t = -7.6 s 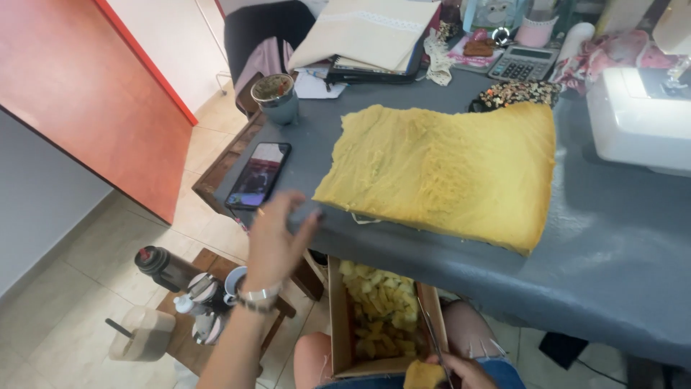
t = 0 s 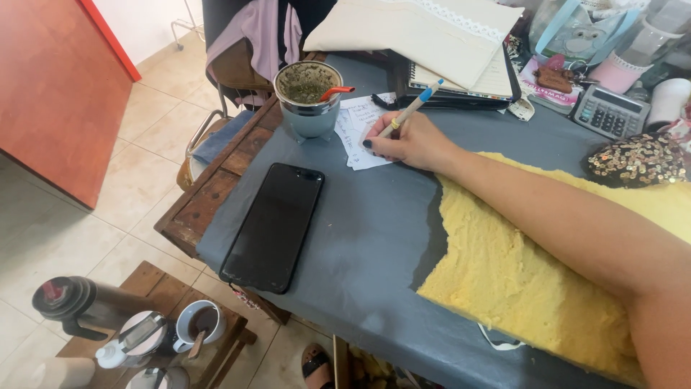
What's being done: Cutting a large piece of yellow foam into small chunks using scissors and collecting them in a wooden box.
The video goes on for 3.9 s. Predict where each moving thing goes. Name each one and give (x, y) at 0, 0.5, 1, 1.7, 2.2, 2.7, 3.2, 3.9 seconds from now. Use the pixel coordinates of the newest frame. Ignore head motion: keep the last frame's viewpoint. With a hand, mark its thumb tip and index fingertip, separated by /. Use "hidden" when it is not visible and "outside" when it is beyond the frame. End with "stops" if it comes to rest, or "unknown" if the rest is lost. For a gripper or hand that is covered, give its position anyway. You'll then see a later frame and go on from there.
pen with blue band: (410, 109) (389, 90) (390, 144) hidden hidden hidden hidden hidden
right hand: (370, 144)/(371, 143) (377, 120)/(384, 138) (446, 209)/(448, 196) outside outside outside outside outside

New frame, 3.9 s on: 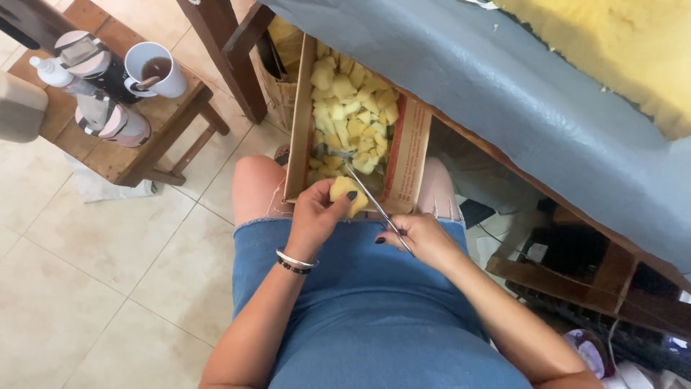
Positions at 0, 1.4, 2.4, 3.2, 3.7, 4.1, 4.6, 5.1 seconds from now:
small yellow foam piece: (348, 196) (355, 196) (352, 189) (353, 192) (346, 189) (360, 185) (344, 184) (349, 188)
left hand: (351, 196)/(349, 184) (360, 197)/(354, 179) (347, 199)/(341, 185) (343, 197)/(346, 186) (336, 192)/(338, 177) (354, 197)/(348, 172) (345, 192)/(335, 173) (348, 192)/(336, 177)

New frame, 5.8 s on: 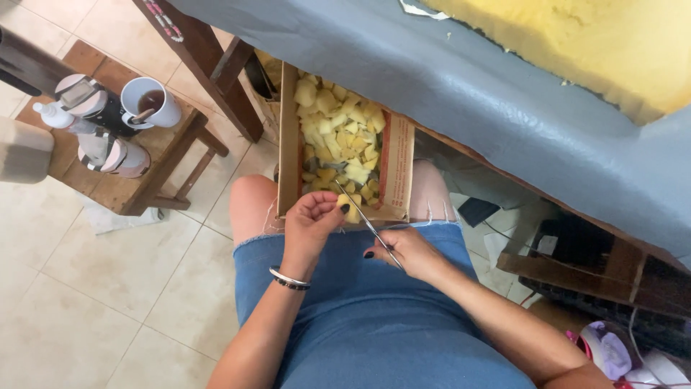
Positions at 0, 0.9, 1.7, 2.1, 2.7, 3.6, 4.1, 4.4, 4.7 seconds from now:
metal scissors: (371, 227) (375, 223) (372, 229) (431, 251) (527, 281) (494, 283) (496, 268) (497, 275) (484, 246)
small yellow foam piece: (349, 207) (346, 199) (340, 193) hidden hidden hidden hidden hidden hidden
large yellow foam sheet: (583, 43) (583, 43) (583, 43) (583, 43) outside (562, 74) (576, 77) (581, 86) (583, 93)
left hand: (346, 207)/(335, 197) (344, 208)/(338, 195) (333, 204)/(335, 197) (363, 144)/(370, 129) outside (469, 226)/(431, 238) (462, 240)/(444, 209) (453, 210)/(415, 203) (440, 219)/(427, 186)
right hand: (364, 252)/(378, 256) (366, 248)/(379, 257) (364, 249)/(383, 260) (430, 286)/(435, 268) (517, 305)/(501, 313) (482, 325)/(482, 302) (475, 292)/(486, 303) (491, 310)/(496, 305) (467, 271)/(483, 276)

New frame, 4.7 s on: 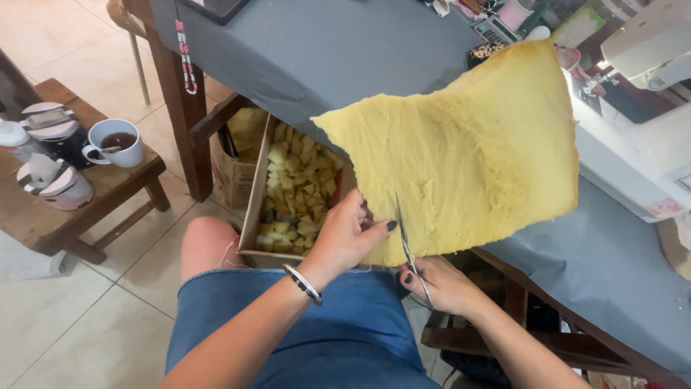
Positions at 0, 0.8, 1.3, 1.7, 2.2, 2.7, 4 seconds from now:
metal scissors: (409, 257) (465, 299) (424, 240) (426, 238) (409, 214) (412, 210) (406, 153)
large yellow foam sheet: (459, 162) (452, 164) (455, 165) (452, 156) (473, 145) (481, 139) (455, 143)
left hand: (381, 226)/(371, 206) (379, 191)/(370, 176) (393, 205)/(382, 191) (391, 190)/(365, 168) (374, 183)/(373, 164) (363, 153)/(361, 146) (367, 132)/(376, 124)
right hand: (399, 273)/(409, 286) (465, 317)/(475, 344) (426, 256)/(449, 298) (415, 254)/(418, 269) (401, 229)/(419, 253) (407, 228)/(428, 254) (402, 170)/(425, 207)

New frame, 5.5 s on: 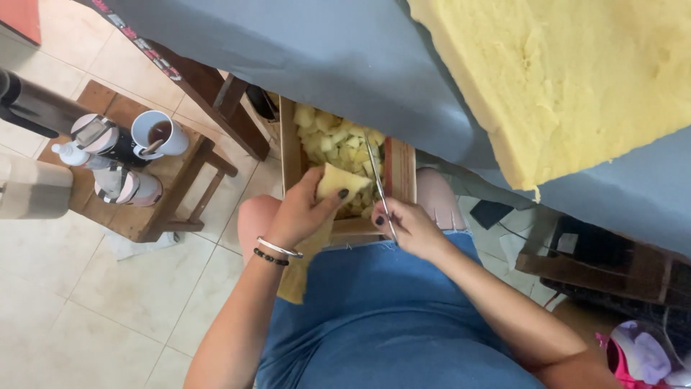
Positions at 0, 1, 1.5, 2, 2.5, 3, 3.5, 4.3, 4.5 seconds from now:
metal scissors: (382, 198) (367, 223) (380, 213) (372, 211) (379, 224) (382, 224) (376, 214) (375, 217) (382, 222)
long yellow foam strip: (315, 229) (339, 246) (321, 241) (344, 191) (339, 199) (327, 190) (338, 189) (337, 211) (324, 227)
left hand: (342, 196)/(335, 174) (343, 190)/(345, 186) (337, 189)/(333, 180) (341, 209)/(341, 179) (331, 207)/(340, 190) (320, 208)/(318, 185) (327, 207)/(324, 193) (338, 208)/(342, 191) (332, 198)/(328, 186)
right hand: (373, 220)/(374, 214) (357, 237)/(370, 246) (374, 235)/(386, 247) (365, 234)/(380, 246) (377, 251)/(392, 249) (376, 251)/(392, 250) (371, 238)/(395, 252) (372, 243)/(386, 256) (374, 247)/(388, 257)

